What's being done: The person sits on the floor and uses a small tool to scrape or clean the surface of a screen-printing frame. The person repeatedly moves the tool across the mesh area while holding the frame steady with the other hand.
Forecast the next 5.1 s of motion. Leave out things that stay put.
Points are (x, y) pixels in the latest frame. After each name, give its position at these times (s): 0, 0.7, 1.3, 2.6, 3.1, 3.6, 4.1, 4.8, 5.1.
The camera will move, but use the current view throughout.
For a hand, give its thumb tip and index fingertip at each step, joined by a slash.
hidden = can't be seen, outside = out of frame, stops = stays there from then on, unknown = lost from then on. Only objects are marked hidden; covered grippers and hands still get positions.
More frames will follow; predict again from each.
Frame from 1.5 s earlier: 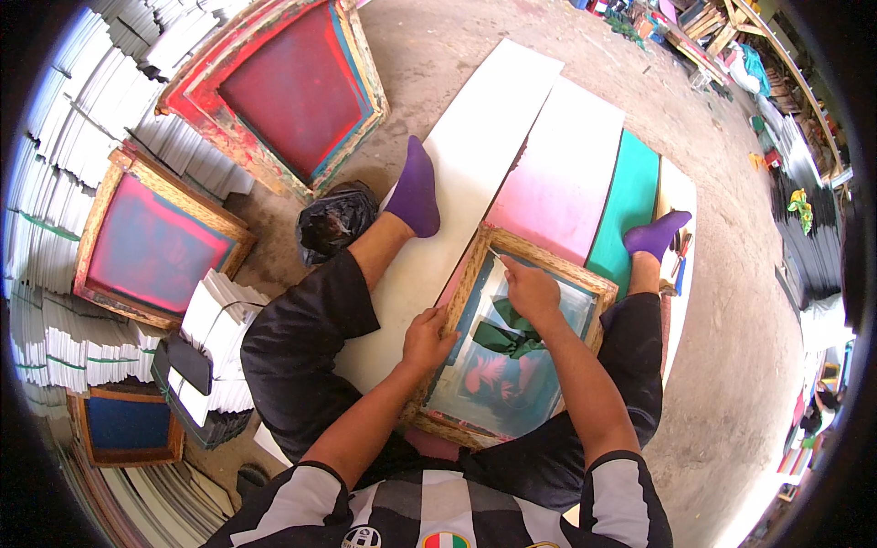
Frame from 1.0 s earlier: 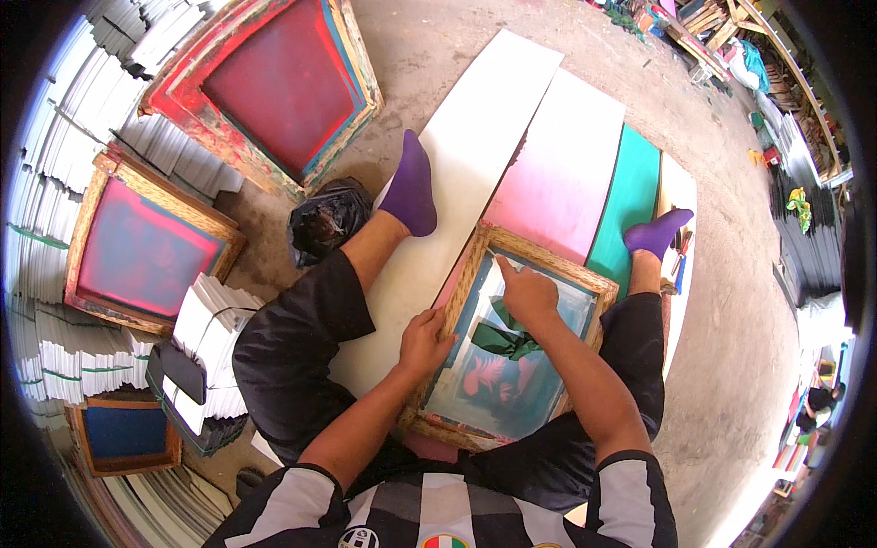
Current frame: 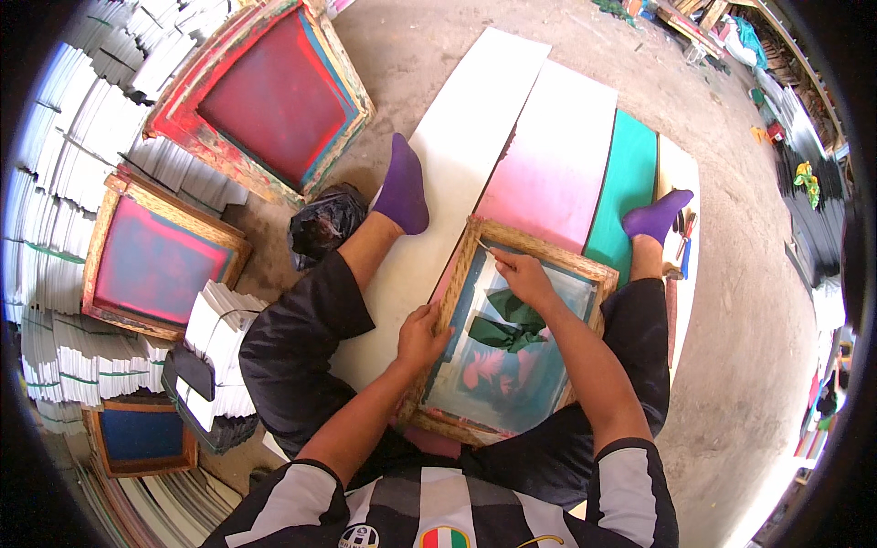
left hand: (450, 329)/(436, 301) (450, 330)/(436, 305) (450, 331)/(436, 301) (455, 314)/(444, 291) stops

